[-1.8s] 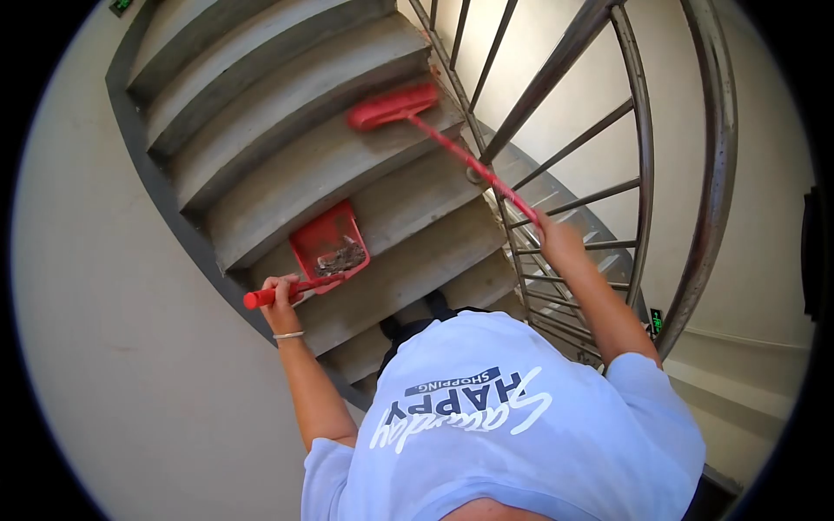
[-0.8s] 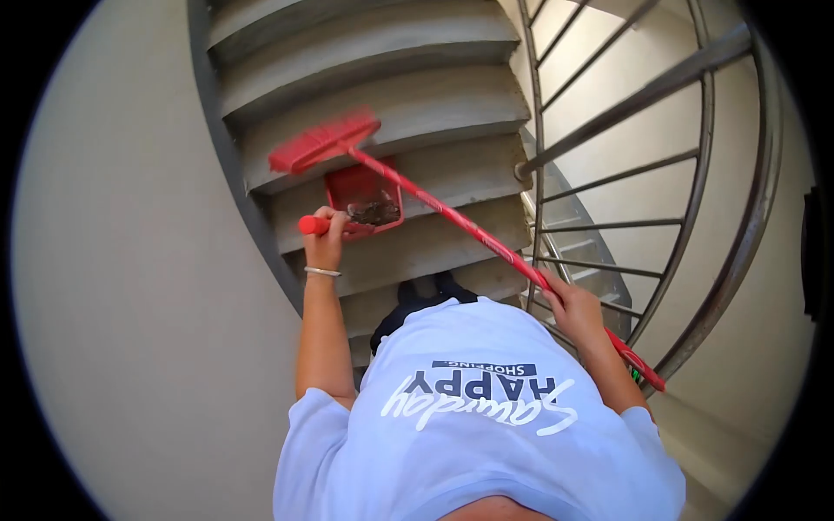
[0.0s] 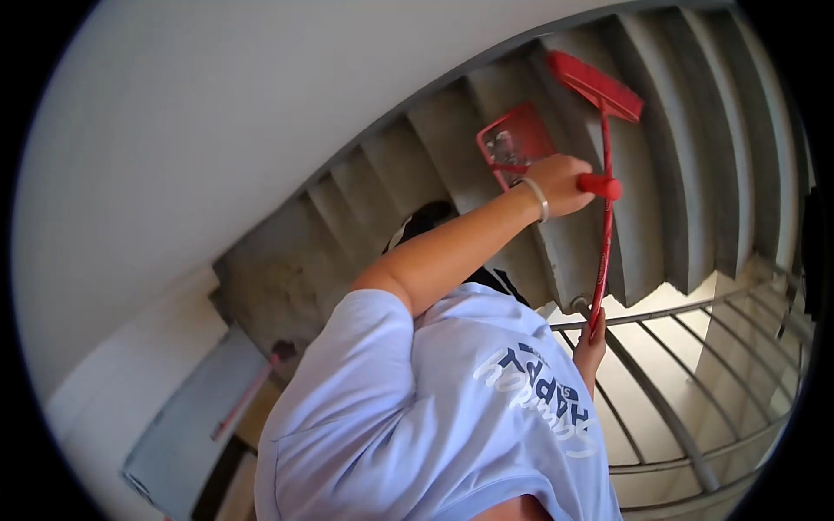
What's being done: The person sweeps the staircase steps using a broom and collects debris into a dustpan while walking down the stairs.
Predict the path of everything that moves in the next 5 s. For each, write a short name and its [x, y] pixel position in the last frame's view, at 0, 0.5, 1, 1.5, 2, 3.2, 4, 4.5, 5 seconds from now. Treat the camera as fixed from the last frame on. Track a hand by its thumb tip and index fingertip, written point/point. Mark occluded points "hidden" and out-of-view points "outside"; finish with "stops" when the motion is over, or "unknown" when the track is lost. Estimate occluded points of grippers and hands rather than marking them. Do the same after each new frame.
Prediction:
red broom: [607, 159] [596, 208] [573, 210] [514, 231] [535, 212] [549, 237] [535, 354] [493, 361] [519, 350]
red long-handled dustpan: [516, 148] [488, 168] [508, 154] [464, 179] [412, 177] [434, 188] [424, 256] [427, 267] [438, 269]
left hand: [589, 190]/[580, 188] [576, 179]/[571, 180] [587, 177]/[575, 174] [457, 195]/[447, 197] [388, 193]/[376, 197] [410, 206]/[400, 209] [403, 257]/[388, 260] [425, 248]/[407, 251] [417, 247]/[404, 252]
right hand: [587, 326]/[600, 311] [587, 316]/[599, 299] [545, 299]/[560, 289] [449, 351]/[465, 348] [564, 294]/[574, 276] [564, 317]/[573, 293] [505, 414]/[521, 406] [456, 410]/[473, 404] [479, 394]/[495, 387]

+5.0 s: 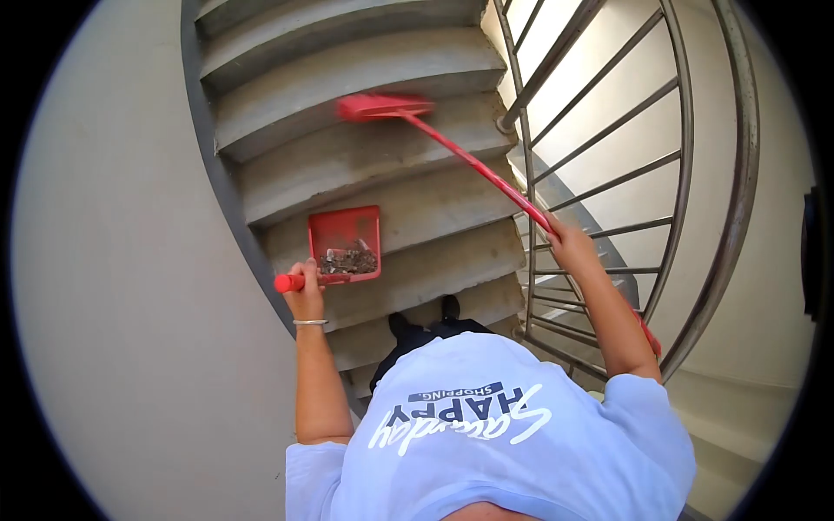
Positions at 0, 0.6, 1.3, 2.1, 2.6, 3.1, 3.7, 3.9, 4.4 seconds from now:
red broom: [489, 175] [544, 177] [569, 181] [542, 198] [546, 188] [535, 217] [539, 229] [552, 229] [558, 222]
red long-handled dustpan: [344, 246] [381, 232] [387, 230] [372, 236] [362, 241] [366, 245] stops
right hand: [547, 234]/[542, 211] [584, 236]/[582, 216] [607, 230]/[603, 212] [571, 249]/[569, 230] [572, 231]/[570, 217] [571, 284]/[572, 263] [577, 308]/[581, 286] [575, 300]/[581, 280] [583, 291]/[586, 272]

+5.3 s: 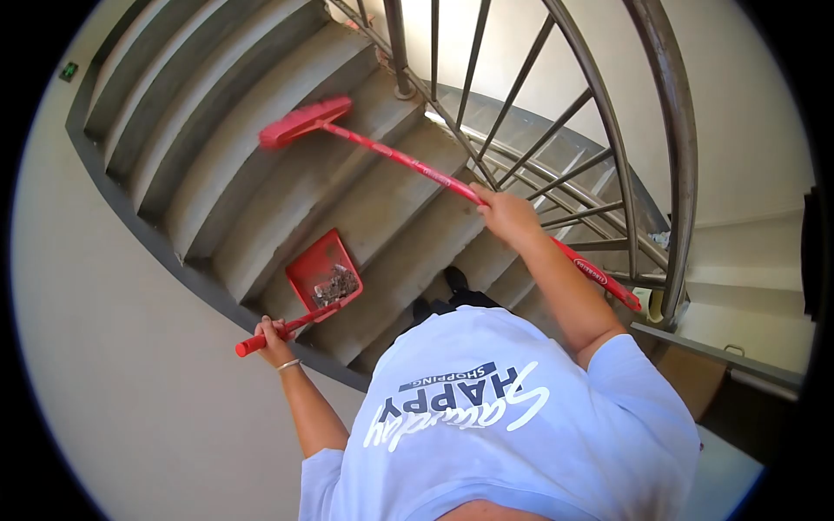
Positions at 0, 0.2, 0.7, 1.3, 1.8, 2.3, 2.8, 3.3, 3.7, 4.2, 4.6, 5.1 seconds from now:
red broom: [433, 173] [449, 159] [412, 154] [318, 229] [403, 172] [420, 156] [366, 268] [375, 280] [439, 346] [423, 334] [409, 264] [444, 257]
red long-handled dustpan: [325, 276] [316, 277] [302, 289] [301, 291] [295, 299] [298, 299] [295, 307] [310, 306] [350, 294] [342, 292] [340, 292] [344, 318]
left hand: [263, 317]/[274, 325] [264, 319]/[275, 326] [262, 317]/[274, 327] [262, 319]/[275, 329] [265, 320]/[276, 330] [264, 318]/[275, 330] [261, 321]/[271, 331] [268, 315]/[275, 317] [260, 326]/[268, 331] [257, 328]/[268, 333] [251, 327]/[264, 332] [251, 327]/[257, 331]
right hand: [481, 207]/[474, 186] [499, 200]/[492, 182] [477, 185]/[467, 165] [361, 222]/[341, 212] [465, 187]/[452, 170] [472, 197]/[465, 174] [490, 330]/[471, 299] [467, 335]/[451, 308] [480, 379]/[465, 358] [488, 390]/[478, 365] [495, 327]/[484, 301] [532, 317]/[524, 294]

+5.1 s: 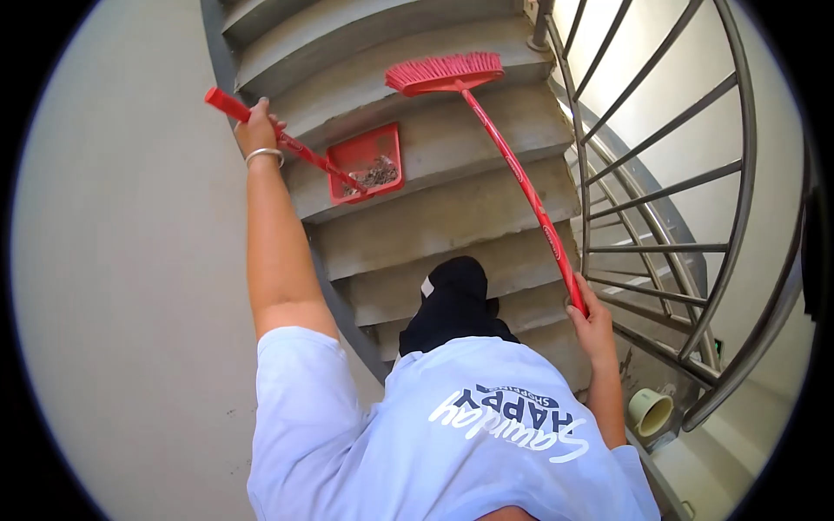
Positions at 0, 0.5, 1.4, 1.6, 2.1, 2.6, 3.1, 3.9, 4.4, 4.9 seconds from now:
red broom: [519, 173] [433, 219] [369, 221] [383, 221] [345, 130] [345, 131] [352, 134] [399, 151] [525, 170] [503, 185]
red long-handled dustpan: [364, 165] [331, 192] [319, 308] [323, 307] [324, 302] [325, 297] [325, 299] [338, 284] [328, 293] [355, 270]
left hand: [264, 98]/[266, 109] [260, 135]/[264, 144] [293, 366]/[301, 367] [298, 355]/[306, 358] [302, 337]/[313, 342] [309, 344]/[319, 348] [307, 342]/[319, 349] [307, 328]/[316, 334] [313, 321]/[320, 330] [317, 294]/[327, 303]
right hand: [572, 311]/[580, 275] [526, 315]/[522, 280] [516, 302]/[519, 268] [504, 238]/[512, 216] [386, 96]/[384, 84] [386, 97]/[388, 87] [396, 109]/[388, 101] [443, 148]/[427, 140] [606, 200]/[598, 177] [567, 279]/[569, 257]

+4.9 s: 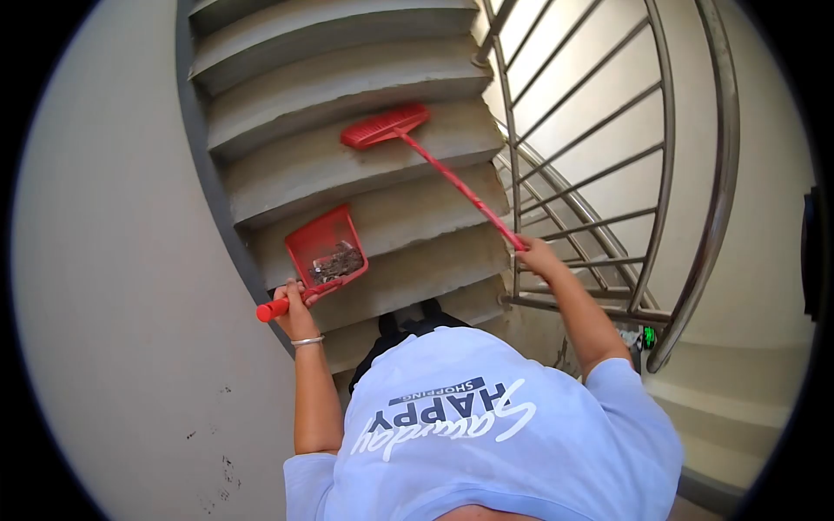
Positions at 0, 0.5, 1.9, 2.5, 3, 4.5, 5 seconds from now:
red broom: [453, 178] [511, 178] [484, 186] [494, 176] [450, 181] [484, 222] [525, 221]
red long-handled dustpan: [327, 253] [348, 244] [348, 245] [351, 244] [360, 242] [378, 240] [383, 239]
left hand: [288, 280]/[298, 289] [299, 265]/[306, 278] [296, 264]/[305, 276] [302, 263]/[309, 276] [322, 252]/[327, 264] [349, 233]/[350, 248] [352, 231]/[352, 246]
right hand: [517, 255]/[516, 237] [554, 252]/[557, 237] [533, 228]/[527, 210] [527, 250]/[529, 229] [497, 271]/[501, 242] [524, 326]/[530, 299] [550, 307]/[557, 283]

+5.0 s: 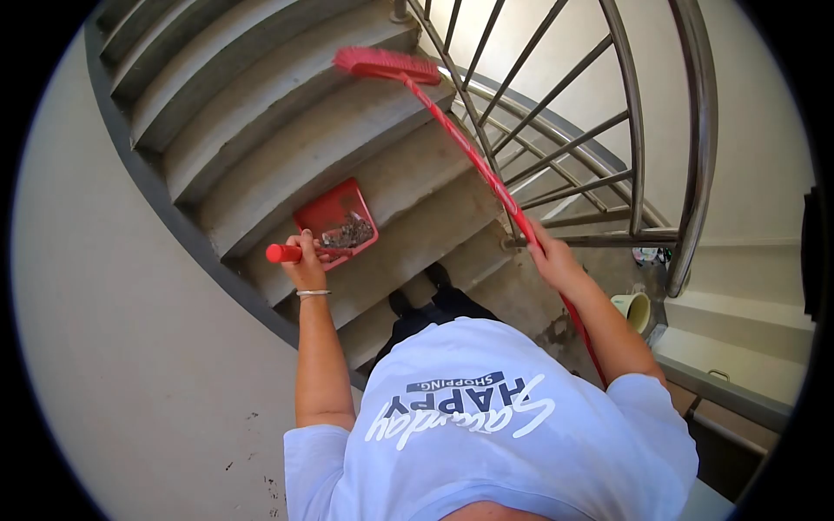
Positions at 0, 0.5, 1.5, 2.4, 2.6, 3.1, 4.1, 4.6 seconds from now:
red broom: [477, 162] [424, 197] [286, 199] [244, 171] [273, 197] [313, 219] [353, 254] [404, 266]
red long-handled dustpan: [338, 225] [327, 227] [276, 288] [268, 309] [270, 304] [276, 354] [272, 303] [308, 328]
left hand: [305, 229]/[311, 243] [304, 230]/[311, 242] [257, 308]/[268, 315] [257, 319]/[269, 326] [256, 312]/[265, 316] [243, 302]/[250, 301] [239, 313]/[248, 318] [288, 375]/[296, 372]
right hand: [530, 245]/[531, 217] [527, 287]/[519, 252] [362, 185]/[337, 172] [276, 127]/[259, 127] [329, 146]/[314, 144] [403, 205]/[375, 193] [463, 274]/[444, 255] [486, 333]/[476, 309]

